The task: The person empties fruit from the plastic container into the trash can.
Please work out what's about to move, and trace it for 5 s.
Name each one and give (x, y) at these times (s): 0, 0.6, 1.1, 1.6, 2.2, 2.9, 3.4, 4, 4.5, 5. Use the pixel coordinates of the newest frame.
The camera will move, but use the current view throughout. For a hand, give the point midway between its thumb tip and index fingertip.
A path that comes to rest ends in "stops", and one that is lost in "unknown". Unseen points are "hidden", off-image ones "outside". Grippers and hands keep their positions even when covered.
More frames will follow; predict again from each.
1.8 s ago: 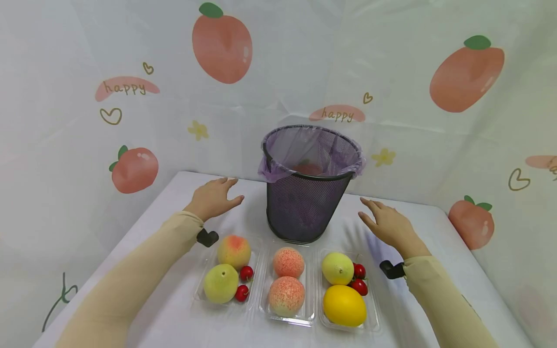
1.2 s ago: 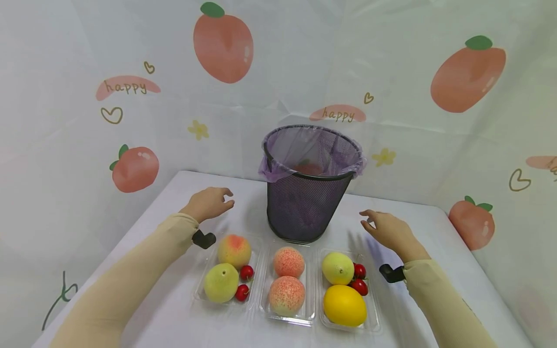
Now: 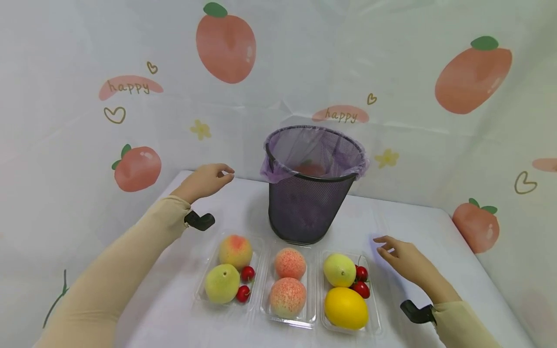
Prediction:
left hand: (230, 174) (246, 136) (260, 128) (268, 129) (271, 137) stops
right hand: (374, 249) (375, 264) (374, 270) (372, 275) (371, 279) stops

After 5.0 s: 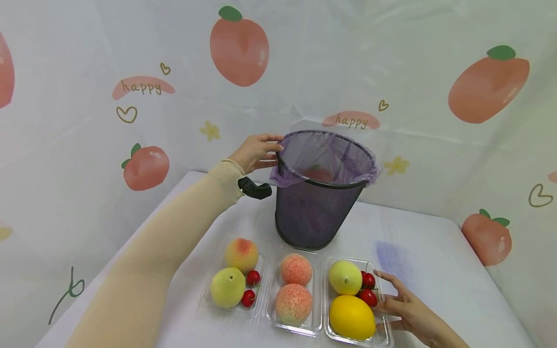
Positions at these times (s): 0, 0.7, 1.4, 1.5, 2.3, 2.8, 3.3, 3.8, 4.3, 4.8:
clear plastic container: (357, 302) (357, 301) (357, 301) (357, 301) (358, 301) (361, 301) (364, 301) (367, 298) (373, 293) (378, 287)
yellow lemon: (352, 317) (351, 317) (352, 316) (352, 316) (353, 316) (356, 318) (359, 317) (363, 314) (367, 307) (372, 300)
pale green pear: (346, 277) (344, 277) (345, 277) (345, 277) (346, 278) (349, 278) (353, 278) (357, 274) (362, 269) (368, 262)
red cherry: (367, 280) (366, 279) (367, 280) (367, 280) (368, 281) (372, 281) (376, 281) (380, 279) (386, 275) (392, 268)
red cherry: (367, 298) (366, 296) (368, 297) (367, 297) (368, 297) (372, 299) (376, 299) (379, 296) (385, 291) (391, 285)
right hand: (377, 288) (374, 282) (377, 284) (377, 284) (379, 285) (383, 287) (387, 288) (391, 286) (398, 280) (403, 273)

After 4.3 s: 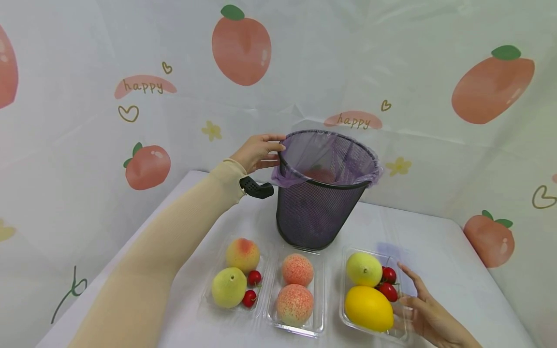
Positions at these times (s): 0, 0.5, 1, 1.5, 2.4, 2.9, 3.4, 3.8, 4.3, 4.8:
clear plastic container: (374, 294) (380, 288) (386, 281) (396, 269) (410, 252) (420, 244) (427, 236) (430, 227) (430, 207) (423, 191)
yellow lemon: (369, 308) (374, 301) (378, 294) (387, 283) (402, 264) (412, 255) (419, 247) (422, 236) (421, 217) (414, 201)
pale green pear: (364, 270) (370, 263) (375, 256) (383, 244) (397, 225) (407, 216) (414, 207) (416, 196) (416, 178) (413, 163)
red cherry: (388, 276) (394, 269) (400, 263) (410, 253) (426, 235) (437, 226) (446, 217) (449, 207) (450, 188) (446, 174)
red cherry: (387, 292) (393, 286) (399, 280) (408, 268) (424, 251) (435, 242) (444, 233) (447, 223) (448, 204) (443, 189)
right hand: (400, 281) (405, 275) (412, 268) (422, 258) (440, 242) (453, 235) (459, 225) (463, 215) (465, 197) (461, 181)

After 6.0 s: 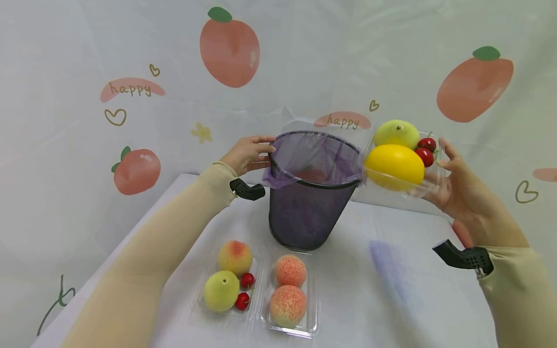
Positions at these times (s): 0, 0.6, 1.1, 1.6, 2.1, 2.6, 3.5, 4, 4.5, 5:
clear plastic container: (403, 161) (392, 152) (382, 147) (374, 138) (369, 136) (365, 138) (357, 135) (352, 134) stops
yellow lemon: (394, 167) (382, 157) (374, 151) (365, 144) (361, 143) (357, 146) (350, 144) (346, 145) stops
pale green pear: (397, 136) (387, 128) (380, 123) (373, 115) (368, 115) (364, 117) (357, 114) (352, 116) stops
red cherry: (426, 145) (416, 135) (407, 129) (399, 120) (394, 118) (389, 118) (380, 113) (374, 113) (369, 114) (369, 114)
red cherry: (423, 157) (411, 147) (402, 141) (393, 132) (387, 130) (382, 132) (373, 127) (367, 126) (362, 128) (362, 128)
right hand: (436, 148) (426, 136) (418, 128) (409, 118) (405, 116) (399, 116) (389, 109) (382, 108) (377, 109) (376, 107)

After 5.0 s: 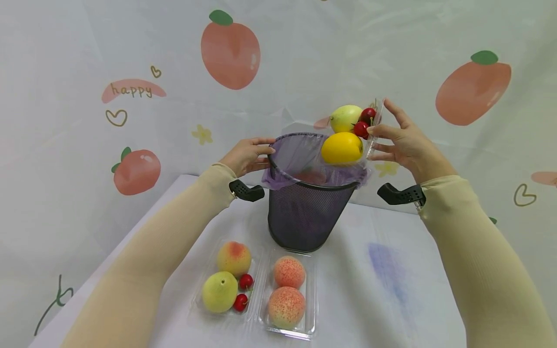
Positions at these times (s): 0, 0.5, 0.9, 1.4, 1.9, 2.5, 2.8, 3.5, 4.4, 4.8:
pale green pear: (347, 119) (343, 119) (341, 120) (340, 121) (339, 121) (337, 121) (338, 120) (338, 121) (336, 118) (335, 117)
red cherry: (367, 116) (363, 116) (361, 115) (358, 117) (357, 116) (354, 116) (351, 119) hidden hidden hidden
red cherry: (360, 130) (356, 129) (354, 129) (352, 131) (351, 131) (348, 131) (339, 130) hidden hidden hidden
right hand: (375, 110) (369, 110) (366, 111) (363, 113) (361, 113) (358, 113) (358, 112) (359, 113) (354, 108) (352, 108)

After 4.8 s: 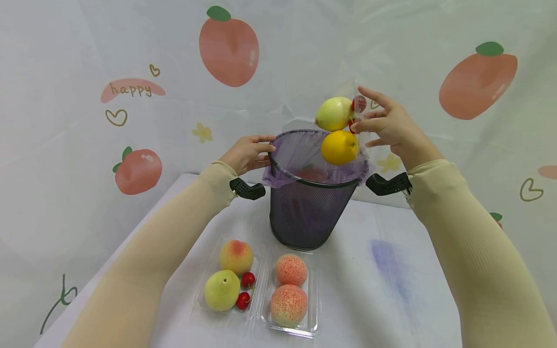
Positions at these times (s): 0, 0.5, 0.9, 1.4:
clear plastic container: (343, 127) (346, 118) (347, 113) (353, 114)
yellow lemon: (339, 148) (301, 178) (294, 206) (294, 206)
pale green pear: (335, 113) (326, 143) (310, 222) (310, 222)
red cherry: (359, 103) (353, 138) hidden hidden
red cherry: (354, 126) (349, 148) hidden hidden
right hand: (352, 104) (358, 99) (359, 95) (366, 94)

